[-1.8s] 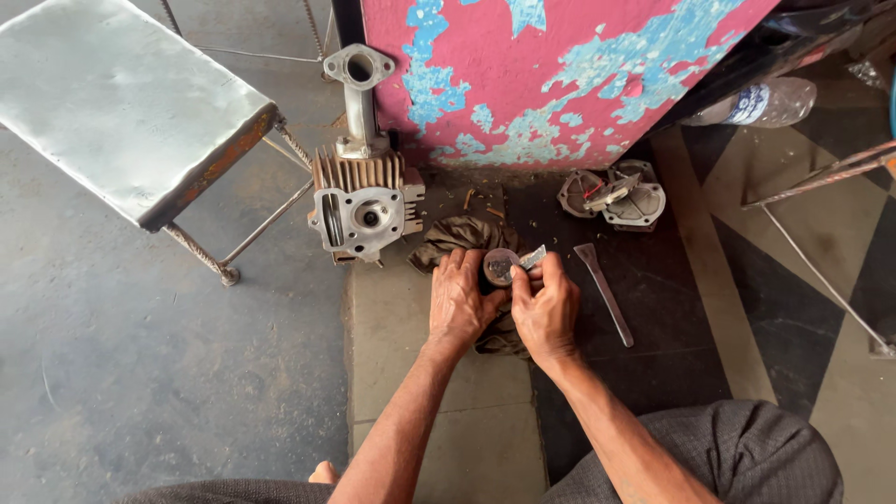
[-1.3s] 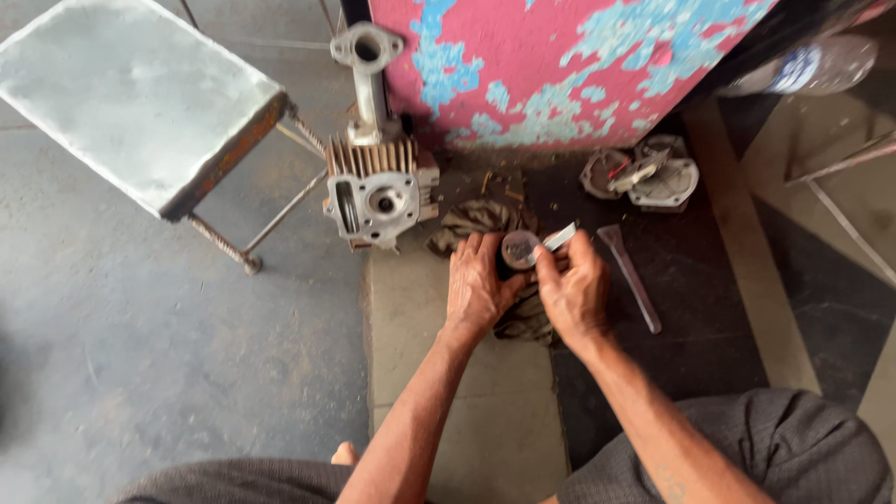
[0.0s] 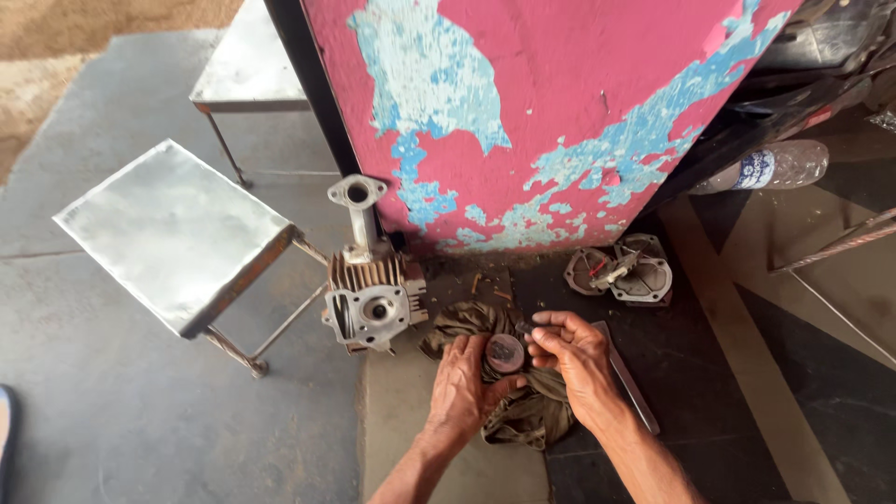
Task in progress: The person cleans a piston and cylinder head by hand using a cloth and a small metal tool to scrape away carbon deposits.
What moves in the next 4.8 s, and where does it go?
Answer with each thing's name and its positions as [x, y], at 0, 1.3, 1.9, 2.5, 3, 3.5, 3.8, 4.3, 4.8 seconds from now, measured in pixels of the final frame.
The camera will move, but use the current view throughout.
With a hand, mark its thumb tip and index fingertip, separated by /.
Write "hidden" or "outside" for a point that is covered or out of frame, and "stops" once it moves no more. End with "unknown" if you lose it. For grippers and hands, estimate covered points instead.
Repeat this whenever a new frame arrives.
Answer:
small flat metal scraper blade: [535, 329] [546, 319] [538, 319] [542, 316] [541, 312] [541, 315] [535, 319] [528, 324] [530, 311]
right hand: [541, 332]/[538, 322] [541, 320]/[536, 317] [528, 323]/[535, 311] [530, 321]/[546, 294] [529, 319]/[543, 289] [528, 326]/[537, 299] [523, 328]/[535, 303] [520, 329]/[532, 303] [519, 313]/[534, 293]

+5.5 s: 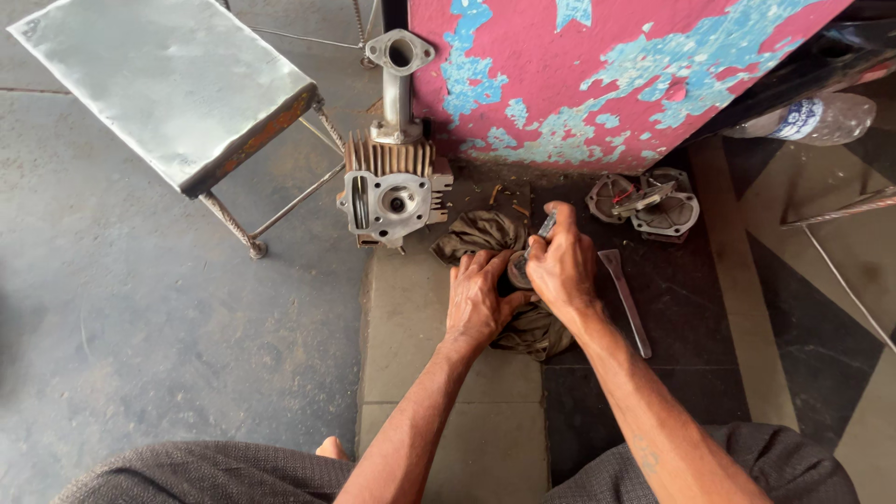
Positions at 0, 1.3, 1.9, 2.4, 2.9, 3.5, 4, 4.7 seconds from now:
small round metal piston: [518, 270] [524, 272] [524, 271] [518, 275] [517, 276] [520, 273] [521, 273] [539, 273]
small flat metal scraper blade: [542, 232] [555, 255] [549, 232] [528, 239] [521, 241] [525, 231] [530, 244] [574, 290]
left hand: [530, 300]/[510, 249] [536, 304]/[511, 256] [535, 303]/[509, 258] [533, 304]/[509, 255] [532, 304]/[510, 258] [532, 302]/[511, 258] [531, 303]/[509, 257] [463, 245]/[458, 236]
right hand: [533, 238]/[548, 209] [545, 257]/[551, 245] [536, 240]/[537, 237] [525, 243]/[528, 244] [515, 250]/[514, 247] [517, 250]/[518, 249] [524, 256]/[525, 256] [567, 301]/[576, 299]

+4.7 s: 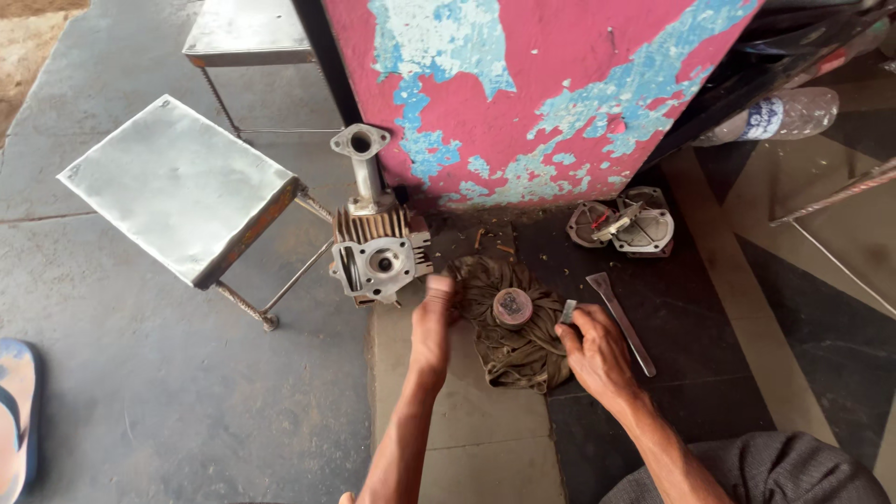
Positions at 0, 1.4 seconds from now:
small flat metal scraper blade: [567, 314] [538, 310]
left hand: [448, 285]/[451, 275] [459, 334]/[510, 337]
right hand: [562, 325]/[571, 322] [535, 320]/[535, 324]

